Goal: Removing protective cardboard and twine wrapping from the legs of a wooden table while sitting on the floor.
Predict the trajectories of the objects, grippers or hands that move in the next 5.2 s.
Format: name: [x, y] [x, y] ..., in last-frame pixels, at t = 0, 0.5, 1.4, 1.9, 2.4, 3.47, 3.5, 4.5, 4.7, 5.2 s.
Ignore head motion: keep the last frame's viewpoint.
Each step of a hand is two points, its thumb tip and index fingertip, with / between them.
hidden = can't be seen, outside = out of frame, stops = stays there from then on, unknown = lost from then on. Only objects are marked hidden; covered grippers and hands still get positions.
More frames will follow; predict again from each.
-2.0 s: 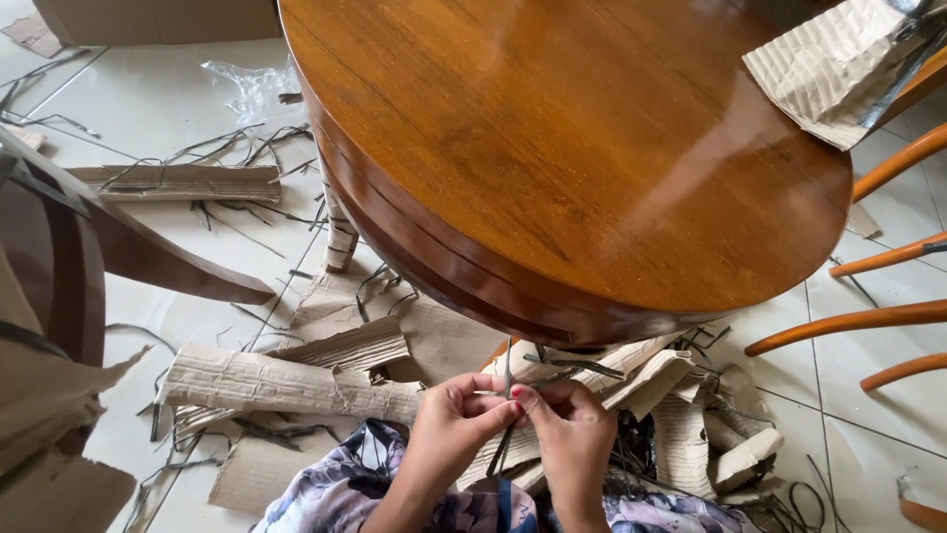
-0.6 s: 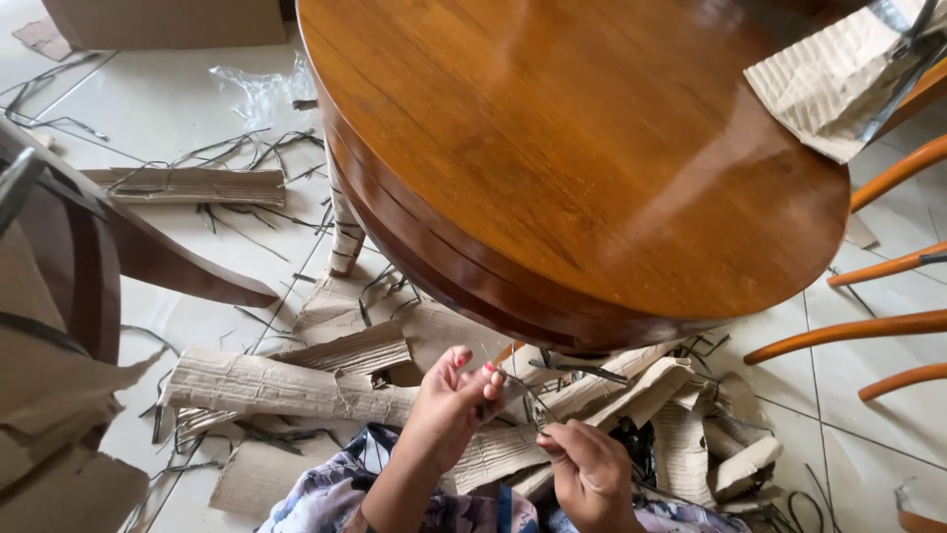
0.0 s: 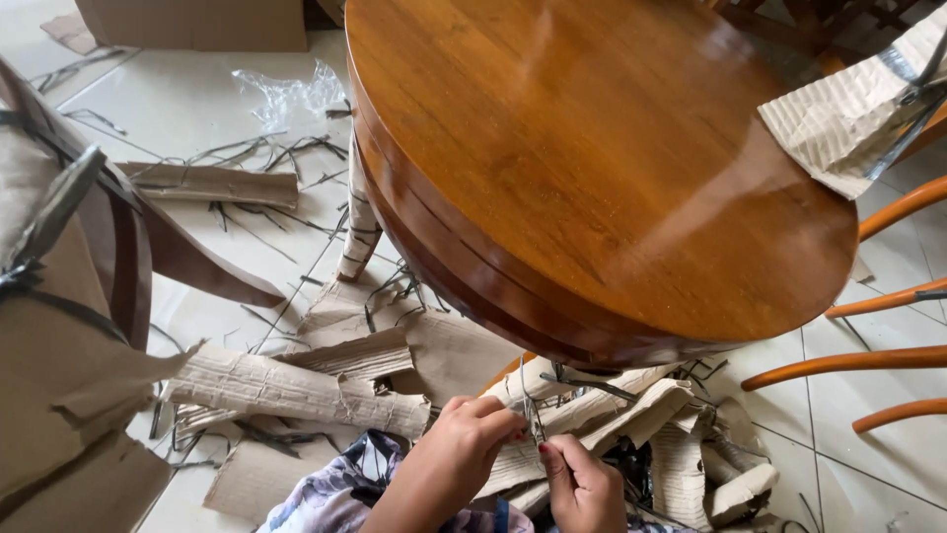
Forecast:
dark twine strand: [533, 420] [544, 440] [533, 419] [527, 408] [526, 411] [536, 404] stops
dark twine strand: hidden hidden hidden hidden hidden hidden hidden [619, 470] [608, 465] [531, 434]
left hand: [509, 445]/[520, 438] [525, 433]/[528, 434] [533, 416]/[536, 412] [522, 402]/[524, 382] [519, 415]/[498, 370] [477, 483]/[480, 457] [481, 491]/[484, 466] [604, 497]/[620, 450] [583, 469]/[583, 473] [461, 420]/[457, 428]
right hand: [541, 453]/[542, 454] [543, 463]/[546, 477] [538, 431]/[554, 417] [535, 424]/[531, 409] [528, 424]/[528, 414] [638, 504]/[630, 488] [640, 505]/[631, 492] [642, 494]/[637, 484] [643, 477]/[635, 448] [605, 472]/[599, 460]

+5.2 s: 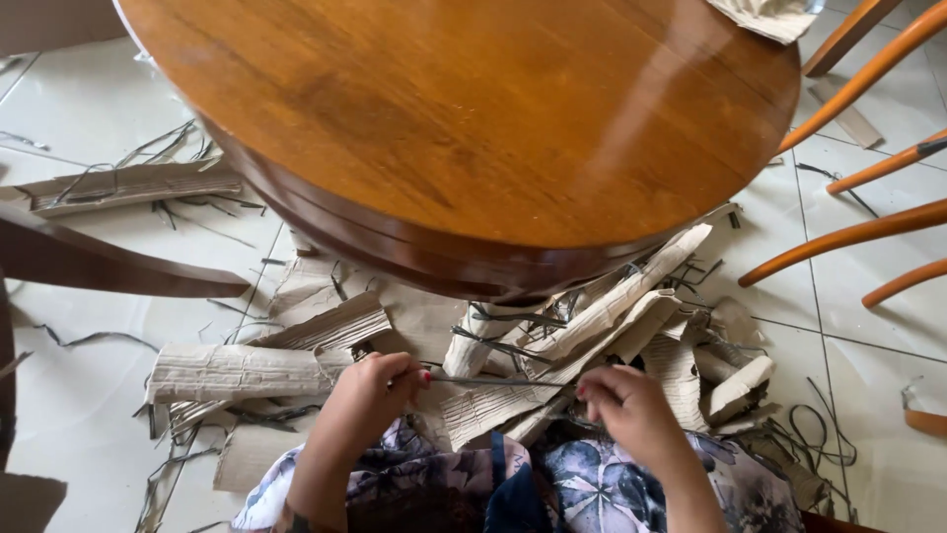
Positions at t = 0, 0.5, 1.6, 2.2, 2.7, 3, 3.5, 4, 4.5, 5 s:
dark twine strand: [500, 382] [482, 337] [458, 332] [507, 385] [481, 388] [473, 391] [480, 384] [481, 386] [447, 354] [489, 363]
left hand: [423, 382]/[422, 391] [446, 324]/[446, 277] [434, 342]/[436, 336] [462, 397]/[483, 381] [454, 386]/[478, 388] [455, 392]/[473, 392] [456, 401]/[469, 403] [453, 406]/[455, 407] [410, 309]/[417, 329] [464, 358]/[465, 373]
right hand: [585, 404]/[578, 395] [539, 327]/[532, 326] [515, 341]/[524, 361] [496, 410]/[492, 397] [488, 392]/[486, 374] [482, 385]/[482, 373] [494, 373]/[486, 376] [510, 402]/[495, 395] [489, 406]/[466, 394] [504, 393]/[496, 369]

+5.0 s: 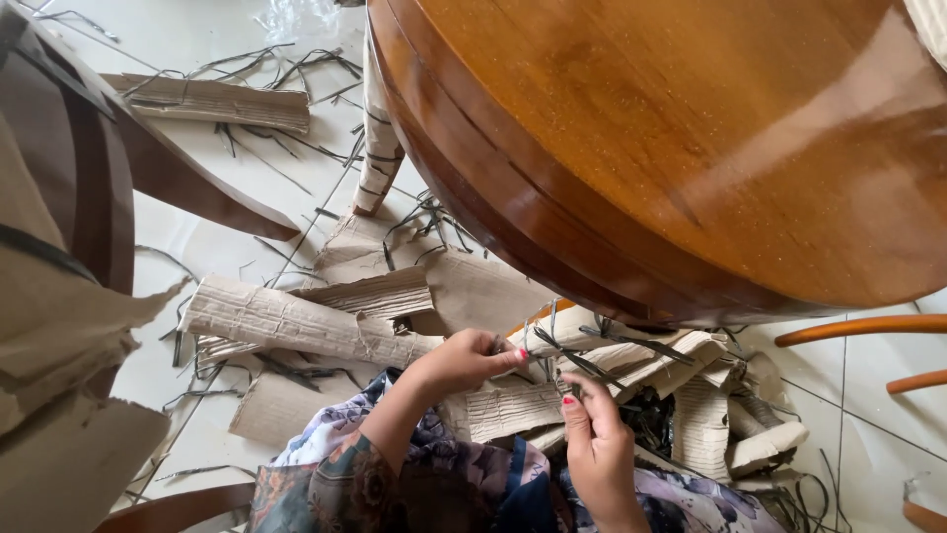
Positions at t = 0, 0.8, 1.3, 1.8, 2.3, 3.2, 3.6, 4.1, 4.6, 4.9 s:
round wooden table: [666, 145] [666, 145] [666, 145] [666, 145] [666, 145] [666, 145] [666, 145] [666, 145] [686, 106] [676, 99]
dark twine strand: [549, 369] [527, 379] [515, 381] [518, 383] [524, 365] [524, 363] [523, 365] [554, 347] stops
left hand: [522, 357]/[517, 372] [526, 368]/[527, 365] [521, 372]/[524, 371] [520, 371]/[519, 367] [516, 371]/[512, 378] [517, 369]/[526, 357] [505, 359]/[505, 357] [500, 319]/[500, 304] [476, 248]/[474, 211] [491, 262]/[490, 221]
right hand: [562, 404]/[558, 377] [504, 414]/[490, 416] [533, 380]/[518, 390] [523, 386]/[523, 374] [527, 379]/[528, 363] [530, 380]/[544, 362] [529, 386]/[534, 369] [552, 381]/[568, 361] [493, 347]/[526, 330] [505, 347]/[522, 343]

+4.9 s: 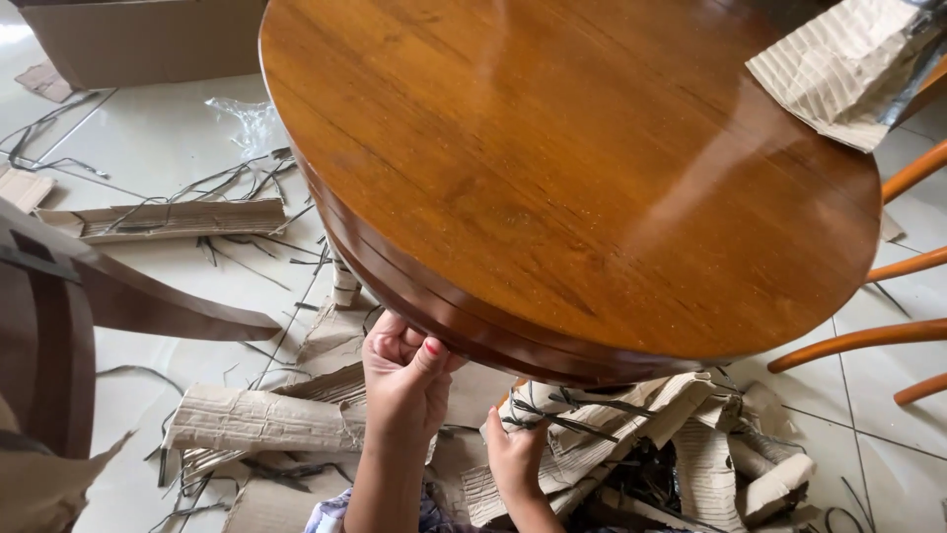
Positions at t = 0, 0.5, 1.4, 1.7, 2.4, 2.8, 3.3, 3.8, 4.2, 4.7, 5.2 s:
round wooden table: [570, 185] [530, 181] [520, 203] stops
dark twine strand: hidden hidden hidden hidden hidden [570, 474] [612, 454] [555, 479] [544, 446] [537, 376] [512, 390]
left hand: [436, 345]/[436, 306] [456, 356]/[449, 328] [492, 509]/[500, 469] outside [538, 521]/[544, 504] [549, 521]/[553, 500] [603, 505]/[612, 517] [560, 486]/[566, 480] [497, 430]/[504, 416] [480, 373]/[476, 357] [496, 396]/[500, 394]
right hand: [494, 413]/[509, 406] [513, 399]/[512, 403] [626, 451]/[625, 421] [594, 463]/[584, 447] [626, 466]/[621, 448] [589, 465]/[592, 468] [627, 454]/[621, 460] [560, 497]/[555, 479] [606, 479]/[601, 478] [599, 384]/[602, 384] [548, 411]/[561, 429]

